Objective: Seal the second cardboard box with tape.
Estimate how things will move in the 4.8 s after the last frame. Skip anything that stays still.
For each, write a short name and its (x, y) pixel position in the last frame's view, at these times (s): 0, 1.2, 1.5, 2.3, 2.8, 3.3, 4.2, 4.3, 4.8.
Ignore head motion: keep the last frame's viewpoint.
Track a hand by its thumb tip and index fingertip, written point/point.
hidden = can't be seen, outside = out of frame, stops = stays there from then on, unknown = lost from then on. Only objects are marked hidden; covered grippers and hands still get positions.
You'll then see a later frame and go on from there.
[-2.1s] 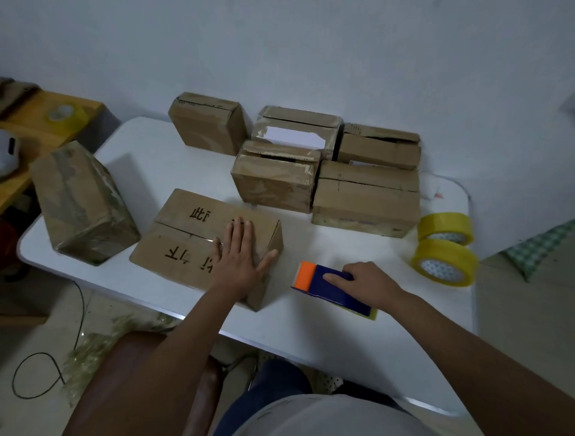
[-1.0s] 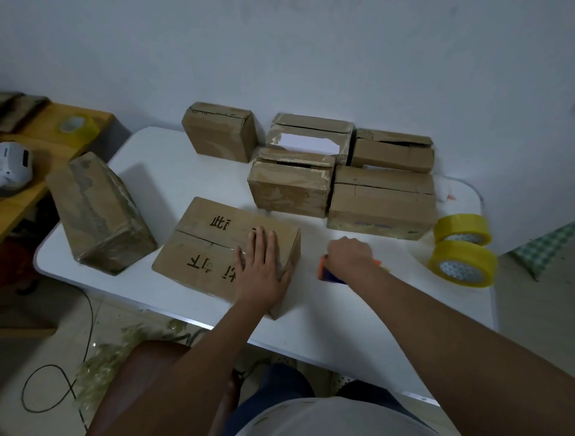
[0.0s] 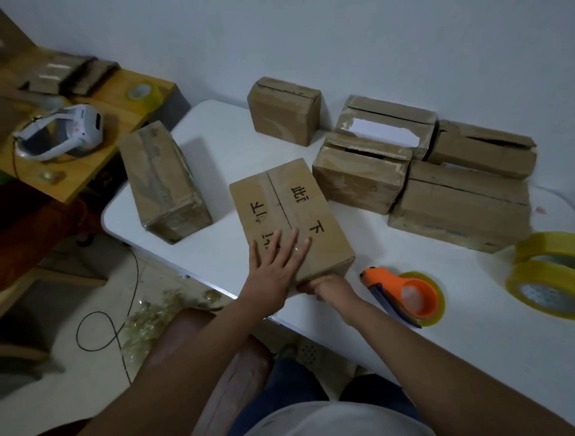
cardboard box with black Chinese characters: (291, 225) (282, 213) stops
blue and orange tape dispenser: (402, 296) (383, 258) (387, 257) (388, 263) (383, 264) (390, 272) (406, 254) (404, 255) (396, 261)
left hand: (291, 287)/(303, 238) (309, 240)/(314, 227) (342, 213)/(354, 227) (339, 233)/(350, 239) (322, 233)/(329, 239) (291, 239)/(291, 238) (241, 251)/(243, 254) (237, 250)/(239, 251) (222, 256)/(223, 256)
right hand: (299, 289)/(304, 282) (396, 257)/(395, 262) (399, 250)/(400, 258) (389, 245)/(395, 250) (374, 242)/(383, 245) (374, 244)/(388, 256) (385, 239)/(405, 241) (384, 238)/(402, 244) (376, 247)/(386, 245)

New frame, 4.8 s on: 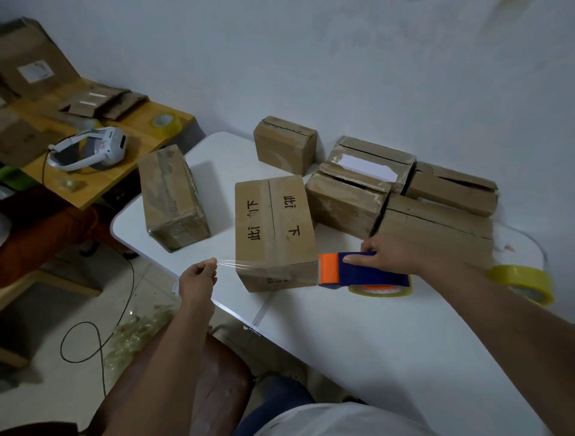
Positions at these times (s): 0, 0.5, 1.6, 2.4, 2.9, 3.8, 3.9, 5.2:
cardboard box with black Chinese characters: (275, 233) (275, 233) (275, 233) (275, 233) (264, 226) (262, 226) (258, 227) (251, 231)
blue and orange tape dispenser: (364, 272) (368, 256) (348, 265) (334, 274) (333, 274) (364, 272) (365, 273) (358, 270)
left hand: (214, 260)/(215, 261) (219, 263)/(222, 267) (230, 257)/(212, 265) (236, 264)/(233, 238) (285, 252)/(294, 235) (292, 257)/(295, 230) (294, 260)/(291, 230) (296, 257)/(287, 226)
right hand: (346, 257)/(359, 260) (348, 245)/(371, 248) (327, 253)/(354, 260) (319, 258)/(343, 269) (319, 259)/(343, 271) (347, 258)/(373, 269) (349, 259)/(371, 268) (351, 271)/(364, 269)

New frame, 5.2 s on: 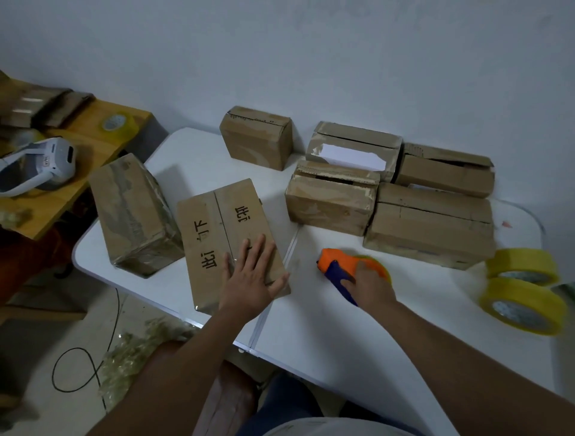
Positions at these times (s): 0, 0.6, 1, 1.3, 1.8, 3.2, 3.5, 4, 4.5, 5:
cardboard box with black Chinese characters: (230, 244) (229, 244) (229, 243) (231, 243) (229, 241) (229, 241) (252, 244) stops
left hand: (283, 273)/(268, 238) (262, 255)/(270, 239) (273, 276)/(267, 243) (269, 285)/(265, 245) (277, 282)/(264, 253) (276, 281)/(265, 249) (294, 291)/(291, 259) (178, 296)/(198, 296) (190, 307)/(198, 305) (204, 298)/(208, 296)
right hand: (344, 276)/(358, 270) (302, 269)/(300, 271) (306, 266)/(303, 268) (307, 266)/(303, 266) (301, 259)/(298, 262) (283, 260)/(278, 252) (301, 277)/(300, 264) (227, 308)/(218, 266) (230, 306)/(224, 268) (229, 306)/(222, 269)

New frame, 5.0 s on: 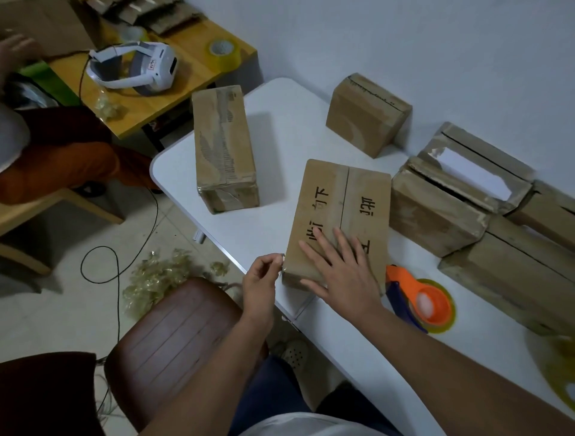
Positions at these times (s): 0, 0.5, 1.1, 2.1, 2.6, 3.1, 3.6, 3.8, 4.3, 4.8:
cardboard box with black Chinese characters: (340, 227) (340, 227) (341, 227) (305, 238) (299, 246) (327, 225) (328, 225) (329, 226) (334, 229) (334, 229)
blue and orange tape dispenser: (419, 299) (419, 299) (419, 299) (419, 299) (419, 299) (419, 299) (415, 297) (416, 298) (420, 281) (424, 290)
left hand: (279, 260)/(283, 259) (268, 256)/(277, 256) (289, 278)/(285, 256) (328, 273)/(323, 214) (310, 295)/(351, 255) (339, 291)/(342, 249) (328, 287)/(341, 252) (329, 286)/(341, 252) (373, 245)/(374, 243) (400, 255)/(402, 262)
right hand: (304, 278)/(307, 239) (304, 279)/(308, 239) (304, 279)/(308, 238) (394, 244)/(398, 236) (397, 247)/(395, 243) (383, 259)/(377, 253) (400, 307)/(417, 303) (411, 312)/(417, 308) (443, 274)/(436, 283) (446, 277)/(441, 285)

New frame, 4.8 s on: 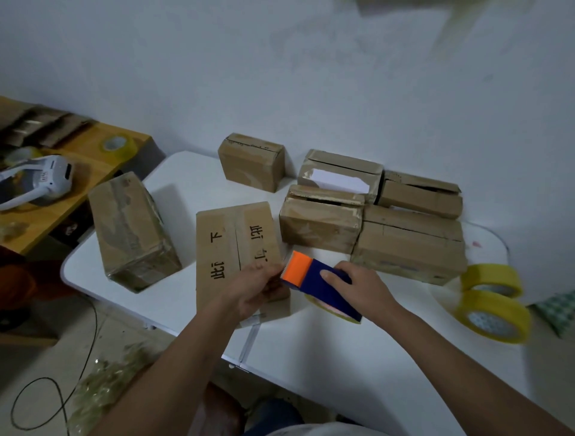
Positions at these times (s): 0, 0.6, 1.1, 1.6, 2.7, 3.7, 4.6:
blue and orange tape dispenser: (323, 285) (322, 280) (321, 282) (320, 283) (331, 293) (337, 280) (326, 288)
left hand: (288, 265)/(290, 270) (279, 259)/(284, 268) (283, 271)/(289, 282) (279, 266)/(284, 275) (193, 285)/(194, 297) (192, 303)/(177, 319) (199, 303)/(184, 322)
right hand: (324, 269)/(330, 276) (318, 260)/(329, 269) (315, 266)/(324, 268) (311, 267)/(323, 268) (311, 282)/(330, 285) (318, 274)/(347, 274) (304, 279)/(336, 279)

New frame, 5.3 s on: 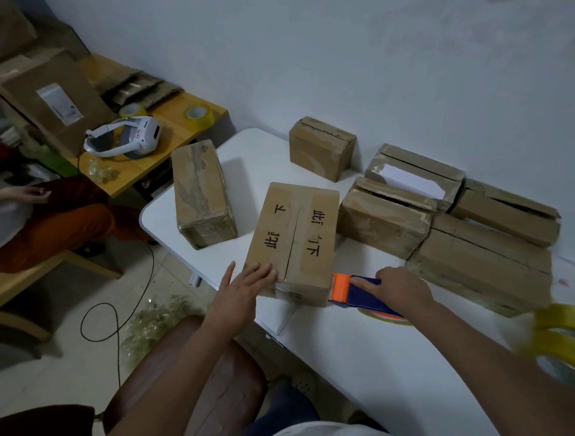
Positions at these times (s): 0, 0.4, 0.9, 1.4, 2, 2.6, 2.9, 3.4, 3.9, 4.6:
blue and orange tape dispenser: (371, 297) (378, 301) (386, 303) (413, 316) (401, 310) (416, 303) (394, 296) (392, 306) stops
left hand: (250, 293)/(274, 264) (333, 280)/(343, 255) (333, 280)/(343, 254) (332, 279)/(340, 255) (335, 280)/(343, 270) (330, 280)/(339, 275) (332, 278)/(342, 272) (331, 280)/(340, 273) (322, 288)/(331, 258) (320, 287)/(323, 251)
right hand: (352, 278)/(384, 293) (361, 286)/(384, 299) (374, 292)/(393, 298) (397, 302)/(416, 311) (386, 295)/(416, 308) (395, 282)/(414, 293) (379, 282)/(401, 292) (356, 285)/(349, 289) (343, 283)/(339, 287) (332, 254)/(315, 258)

